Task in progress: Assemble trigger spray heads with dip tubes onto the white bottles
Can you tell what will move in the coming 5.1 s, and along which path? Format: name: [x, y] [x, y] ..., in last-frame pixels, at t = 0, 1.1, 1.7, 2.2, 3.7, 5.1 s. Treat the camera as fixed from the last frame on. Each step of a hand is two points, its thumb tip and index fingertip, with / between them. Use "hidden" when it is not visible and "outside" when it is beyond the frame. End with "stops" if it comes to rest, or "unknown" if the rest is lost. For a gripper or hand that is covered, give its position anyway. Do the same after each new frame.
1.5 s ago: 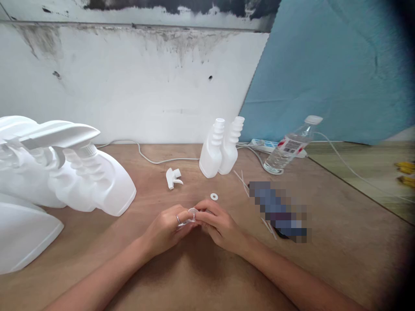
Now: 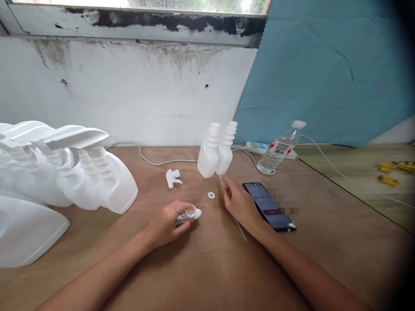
white trigger spray head: [190, 215] [191, 215] [191, 215] [191, 215] [192, 210] [308, 113]
white plastic bottle: [208, 155] [208, 155] [208, 155] [208, 155] [208, 155] [202, 167]
thin translucent dip tube: [233, 212] [231, 218] [246, 200] [270, 224] [202, 264] [230, 179]
left hand: [189, 220]/[193, 211] [191, 222]/[195, 210] [191, 222]/[196, 211] [192, 223]/[197, 214] [189, 213]/[194, 205] [197, 186]/[193, 170]
right hand: [227, 189]/[223, 180] [227, 217]/[227, 213] [221, 209]/[213, 211] [219, 213]/[209, 215] [205, 198]/[202, 204] [306, 136]/[278, 132]

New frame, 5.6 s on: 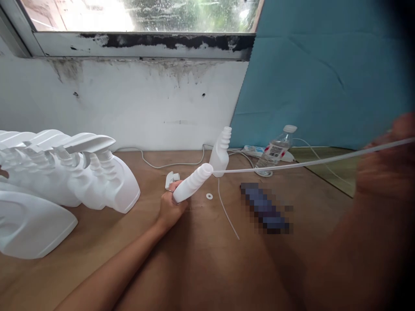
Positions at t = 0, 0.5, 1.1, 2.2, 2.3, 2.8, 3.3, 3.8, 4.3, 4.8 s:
white plastic bottle: [192, 184] [197, 188] [199, 195] stops
left hand: [183, 201]/[183, 184] [185, 205]/[189, 187] [189, 213]/[192, 196] [190, 213]/[193, 195] [191, 213]/[194, 195] [191, 213]/[193, 195] stops

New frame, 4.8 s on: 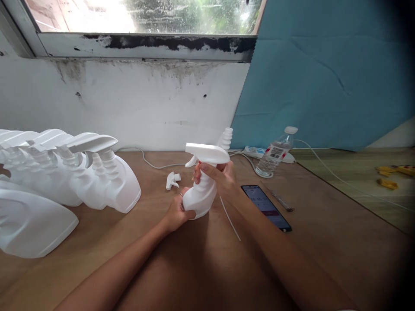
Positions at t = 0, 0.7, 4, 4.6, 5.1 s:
white trigger spray head: [206, 155] [205, 155] [55, 165] [13, 176] outside
white plastic bottle: [200, 195] [200, 195] [67, 221] [60, 227] [54, 232]
left hand: [195, 215]/[196, 196] [195, 215]/[196, 196] [93, 232]/[63, 230] unknown
right hand: [201, 167]/[199, 167] [216, 159]/[204, 157] [211, 196]/[208, 196] stops

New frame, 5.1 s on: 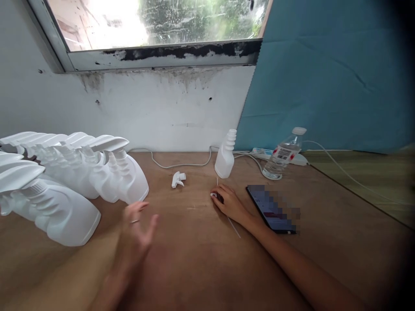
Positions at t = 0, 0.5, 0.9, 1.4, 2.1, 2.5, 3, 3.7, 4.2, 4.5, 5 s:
white trigger spray head: [178, 180] [190, 187] [200, 198] [201, 198] [199, 198] [198, 198] [198, 198] [201, 200] stops
thin translucent dip tube: [229, 219] [229, 219] [229, 219] [229, 219] [229, 219] [229, 219] [229, 219] [229, 219] [226, 213] [219, 200] [240, 179]
small white ring gasket: [213, 195] [216, 192] [206, 193] [204, 197] hidden hidden hidden hidden hidden hidden hidden
left hand: [151, 216]/[143, 205] [192, 189]/[193, 183] [202, 204]/[206, 198] [202, 204]/[207, 198] [201, 203]/[203, 197] [200, 203]/[204, 200] [200, 204]/[205, 199] [199, 206]/[204, 197] [197, 206]/[202, 199] [198, 206]/[205, 199] [199, 208]/[204, 193]
right hand: [215, 195]/[212, 196] [217, 194]/[214, 189] [209, 199]/[208, 188] [207, 203]/[204, 191] [206, 202]/[203, 199] [206, 201]/[201, 198] [207, 200]/[199, 196] [219, 191]/[219, 194] [224, 207]/[227, 211] [218, 197]/[220, 201] [227, 186]/[227, 186]

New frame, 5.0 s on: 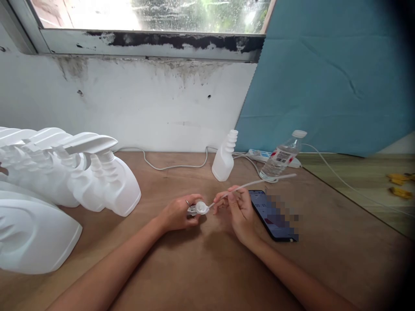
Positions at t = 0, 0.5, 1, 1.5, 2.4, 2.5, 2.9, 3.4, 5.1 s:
white plastic bottle: [224, 159] [224, 159] [224, 159] [224, 159] [224, 159] [224, 159] [224, 159] [224, 159] [197, 191]
thin translucent dip tube: [246, 186] [268, 219] [242, 187] [253, 210] [228, 200] [225, 194] [220, 182] [208, 260] hidden
left hand: [198, 216]/[203, 200] [199, 217]/[205, 204] [199, 217]/[207, 204] [199, 218]/[206, 207] [202, 212]/[199, 211] [202, 212]/[199, 210] [203, 214]/[202, 209] [200, 203]/[209, 198] [188, 211]/[194, 184]
right hand: [231, 194]/[231, 193] [227, 209]/[221, 206] [213, 203]/[210, 203] [214, 207]/[209, 208] [206, 203]/[200, 204] [205, 202]/[199, 204] [203, 200]/[197, 204] [209, 192]/[209, 195] unknown

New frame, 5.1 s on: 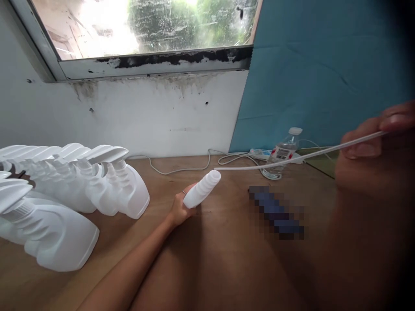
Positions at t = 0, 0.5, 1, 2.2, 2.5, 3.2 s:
white trigger spray head: hidden hidden [204, 156] [203, 160] [205, 163] [201, 166]
white plastic bottle: [201, 190] [207, 193] [203, 197] [197, 200] [196, 202] [197, 204]
left hand: [195, 211]/[199, 185] [198, 212]/[203, 186] [199, 216]/[204, 199] [191, 157]/[202, 155] [193, 159]/[202, 159] [193, 163]/[198, 166]

